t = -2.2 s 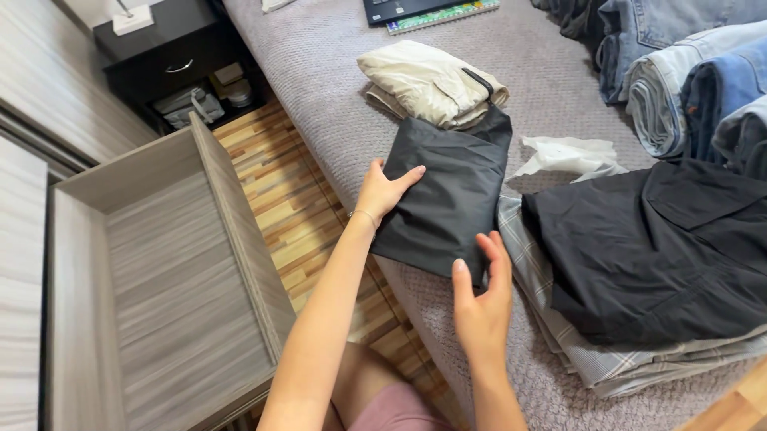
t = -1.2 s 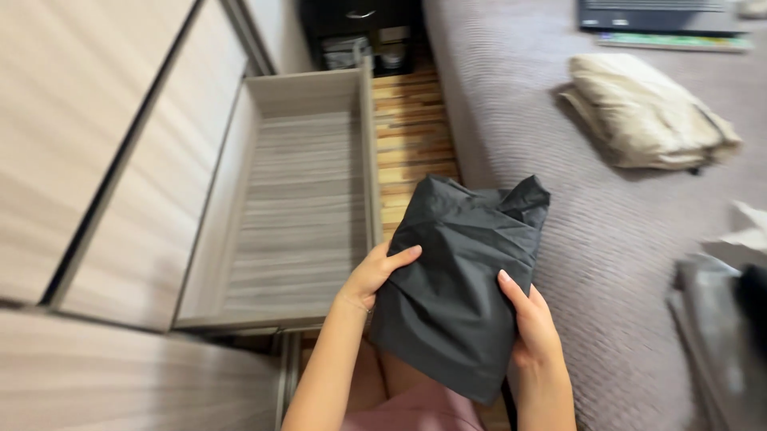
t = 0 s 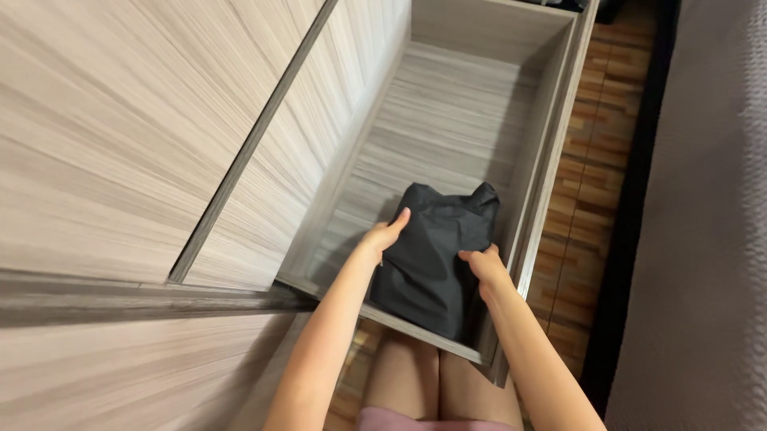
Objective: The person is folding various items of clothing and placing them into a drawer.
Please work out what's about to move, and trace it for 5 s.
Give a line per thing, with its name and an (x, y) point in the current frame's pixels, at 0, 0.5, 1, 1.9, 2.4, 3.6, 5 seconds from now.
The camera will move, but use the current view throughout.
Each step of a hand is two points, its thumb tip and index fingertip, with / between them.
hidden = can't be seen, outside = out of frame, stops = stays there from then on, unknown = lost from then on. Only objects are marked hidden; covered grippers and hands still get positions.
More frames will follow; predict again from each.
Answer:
dark charcoal folded garment: (434, 261) (444, 272) (445, 277) (442, 281) (456, 230) (492, 108) (484, 117)
left hand: (408, 208)/(401, 225) (430, 245)/(415, 256) (441, 247)/(405, 215) (436, 244)/(404, 230) (446, 194)/(440, 201) (492, 124)/(484, 91) (478, 185)/(481, 165)
right hand: (461, 249)/(475, 242) (441, 289)/(466, 239) (454, 259)/(470, 230) (460, 254)/(466, 225) (500, 154)/(516, 129) (494, 130)/(507, 115) (485, 169)/(498, 158)

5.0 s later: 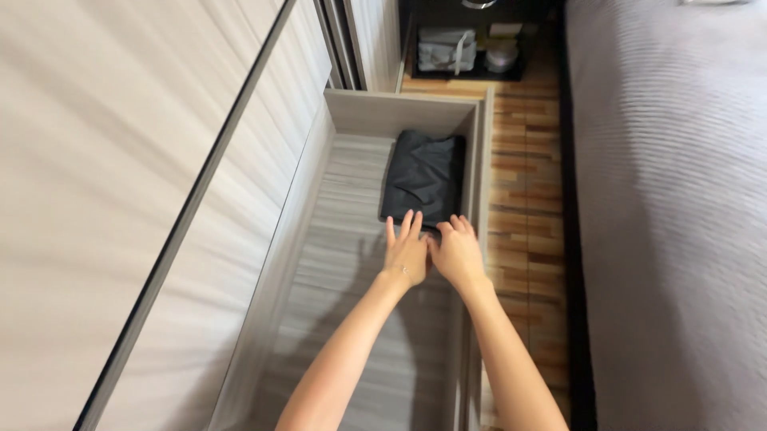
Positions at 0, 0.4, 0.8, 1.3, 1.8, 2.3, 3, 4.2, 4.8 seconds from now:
left hand: (427, 257)/(426, 234) (447, 342)/(449, 314) outside/(481, 396) outside outside outside outside outside outside
right hand: (430, 240)/(441, 225) (456, 338)/(465, 311) outside/(515, 399) outside outside unknown

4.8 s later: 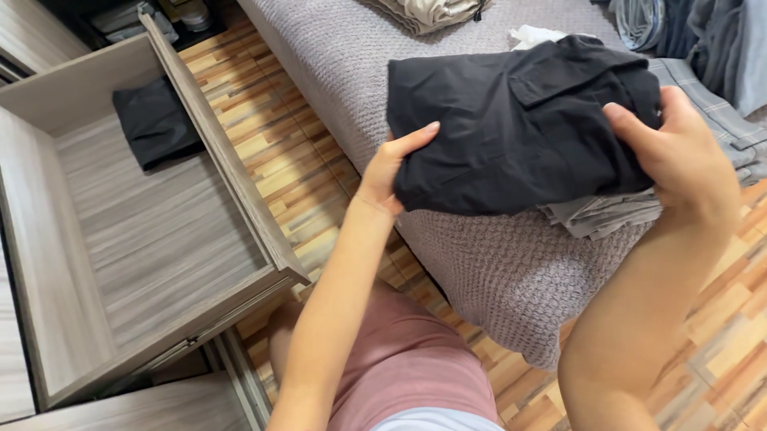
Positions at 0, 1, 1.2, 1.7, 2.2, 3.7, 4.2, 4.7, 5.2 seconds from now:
black folded cargo pants: (521, 126) (252, 203) (200, 221) (157, 231) (112, 152) (166, 112) (177, 119) (174, 118) (165, 111)
left hand: (434, 130)/(451, 113) (171, 232)/(207, 215) (119, 264)/(157, 243) (103, 269)/(136, 257) (124, 199)/(118, 196) (187, 139)/(165, 131) (203, 138)/(188, 128) (226, 154)/(207, 131) (220, 155)/(202, 136)
right hand: (613, 111)/(628, 102) (313, 171)/(329, 142) (262, 179)/(274, 154) (189, 171)/(207, 158) (152, 98)/(145, 107) (187, 113)/(197, 93) (197, 114)/(208, 100) (197, 122)/(214, 108) (182, 140)/(205, 121)

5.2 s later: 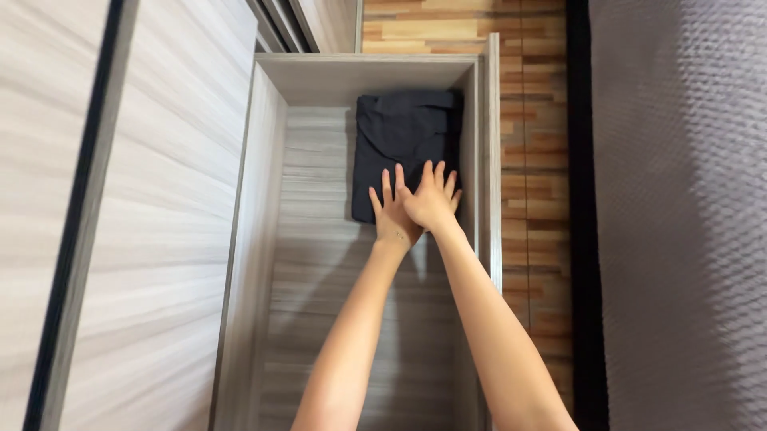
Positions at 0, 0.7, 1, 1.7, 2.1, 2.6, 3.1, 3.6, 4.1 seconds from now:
left hand: (430, 220)/(422, 181) (409, 284)/(403, 253) (427, 371)/(416, 328) outside outside outside outside outside outside
right hand: (400, 184)/(434, 160) (407, 292)/(426, 245) (420, 357)/(437, 309) outside outside outside outside outside outside

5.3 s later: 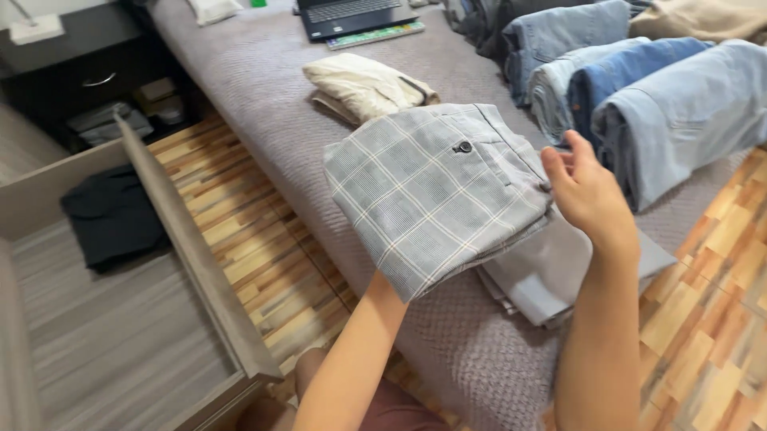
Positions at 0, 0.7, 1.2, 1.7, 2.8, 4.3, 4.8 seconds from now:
gray plaid folded pants: (434, 192) (203, 213) (169, 320) (128, 355) (25, 243) (53, 241) (33, 255)
left hand: (342, 225)/(387, 223) (157, 248)/(244, 225) (42, 345)/(115, 321) (46, 375)/(62, 366) outside (51, 248)/(38, 233) (65, 250)/(39, 245)
right hand: (543, 154)/(563, 137) (285, 179)/(266, 196) (174, 266)/(195, 268) (112, 314)/(142, 302) (54, 229)/(58, 211) (61, 246)/(55, 223) (78, 218)/(81, 189)

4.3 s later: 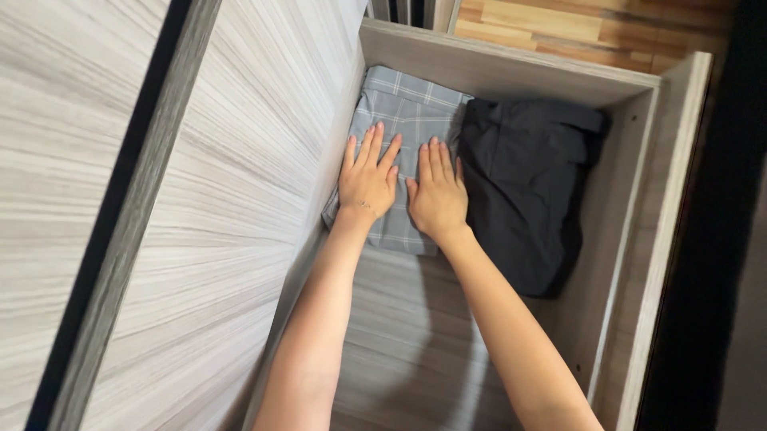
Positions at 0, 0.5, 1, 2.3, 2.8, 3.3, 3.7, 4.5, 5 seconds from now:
gray plaid folded pants: (403, 159) (373, 160) stops
left hand: (396, 167)/(398, 134) (406, 187)/(390, 155) (418, 246)/(401, 219) outside outside outside outside outside outside
right hand: (409, 182)/(425, 146) (450, 163)/(487, 122) (467, 241)/(493, 199) outside outside outside outside outside outside

